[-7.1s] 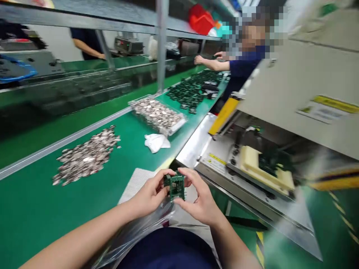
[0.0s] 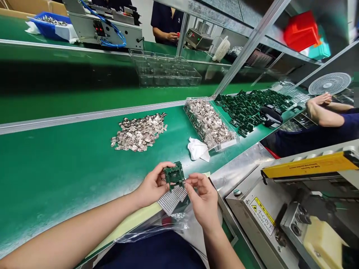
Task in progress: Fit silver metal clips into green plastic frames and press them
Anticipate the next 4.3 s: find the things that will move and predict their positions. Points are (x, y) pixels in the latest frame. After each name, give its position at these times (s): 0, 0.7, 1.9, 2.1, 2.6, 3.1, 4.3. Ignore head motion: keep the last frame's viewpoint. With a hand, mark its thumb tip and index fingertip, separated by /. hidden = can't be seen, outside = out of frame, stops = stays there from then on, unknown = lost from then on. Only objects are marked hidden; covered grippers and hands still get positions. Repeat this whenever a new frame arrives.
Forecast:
green plastic frame: (174, 176) (178, 182) (183, 210) (179, 188) (184, 178) (187, 181) (212, 215)
left hand: (175, 185)/(175, 168) (174, 186)/(177, 174) (183, 213)/(184, 198) (183, 195)/(179, 180) (186, 182)/(183, 168) (184, 186)/(186, 172) (203, 211)/(211, 199)
right hand: (186, 183)/(189, 177) (181, 184)/(186, 178) (189, 212)/(197, 211) (197, 206)/(195, 207) (180, 202)/(176, 207) (191, 208)/(188, 208) (212, 234)/(227, 206)

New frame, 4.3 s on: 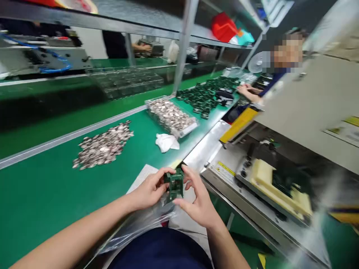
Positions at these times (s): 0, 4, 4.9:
right hand: (175, 197)/(182, 171) (145, 147)/(143, 147) (152, 149)/(155, 151)

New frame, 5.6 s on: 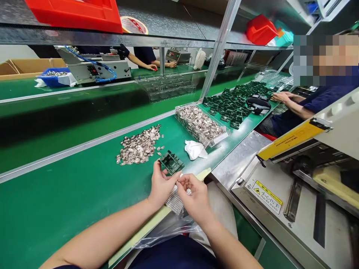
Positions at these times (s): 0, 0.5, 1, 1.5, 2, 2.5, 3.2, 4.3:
green plastic frame: (172, 163) (182, 172) (186, 181) (188, 181) (188, 182) (188, 183) (189, 188) (184, 177)
silver metal clip: (181, 176) (194, 178) hidden hidden hidden hidden hidden hidden
left hand: (182, 172)/(167, 165) (186, 182)/(180, 164) (188, 188)/(187, 172) (184, 184)/(186, 172) (184, 183)/(187, 172) (186, 185)/(187, 173) (188, 191)/(187, 178) (183, 179)/(182, 168)
right hand: (179, 183)/(178, 186) (198, 181)/(193, 181) (192, 183)/(191, 188) (192, 182)/(192, 190) (194, 181)/(192, 189) (192, 183)/(192, 187) (193, 187)/(195, 191) (186, 197)/(184, 203)

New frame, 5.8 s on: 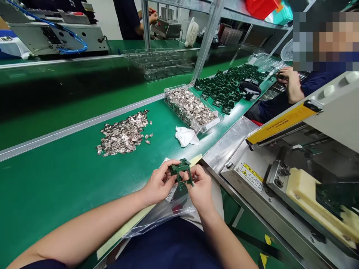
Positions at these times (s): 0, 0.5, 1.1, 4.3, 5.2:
green plastic frame: (337, 200) (337, 200) (349, 193) hidden hidden
green plastic frame: (182, 173) (216, 197) outside hidden hidden
green plastic frame: hidden hidden hidden (37, 167) (101, 169)
left hand: (178, 176)/(180, 164) (220, 199)/(228, 181) outside/(355, 176) (47, 173)/(31, 163) (118, 177)/(101, 157)
right hand: (182, 170)/(187, 180) (238, 230)/(249, 194) outside (158, 138)/(154, 136) (174, 155)/(175, 157)

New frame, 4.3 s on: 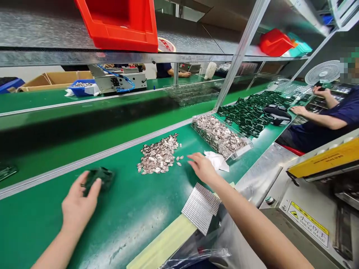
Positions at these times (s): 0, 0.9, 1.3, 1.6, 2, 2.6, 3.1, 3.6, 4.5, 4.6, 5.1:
green plastic frame: (99, 180) (145, 188) (209, 200) (209, 205) (211, 208) (210, 209) (213, 216) (216, 192) (215, 191) (215, 191) (220, 197)
silver metal clip: hidden (212, 190) (225, 213) (215, 212) hidden hidden hidden hidden hidden hidden hidden
left hand: (104, 186)/(95, 175) (158, 199)/(144, 176) (220, 215)/(205, 192) (218, 219)/(205, 196) (216, 218)/(209, 199) (212, 210)/(207, 200) (216, 219)/(210, 206) (220, 197)/(210, 184) (218, 194)/(210, 183) (217, 195)/(211, 184) (218, 199)/(216, 188)
right hand: (190, 162)/(186, 160) (212, 183)/(210, 184) (229, 213)/(227, 214) (218, 214)/(217, 215) (215, 212)/(215, 216) (215, 210)/(216, 213) (217, 217)/(221, 221) (222, 217)/(217, 221) (217, 227)/(217, 236) (224, 222)/(222, 228) (225, 201)/(223, 206)

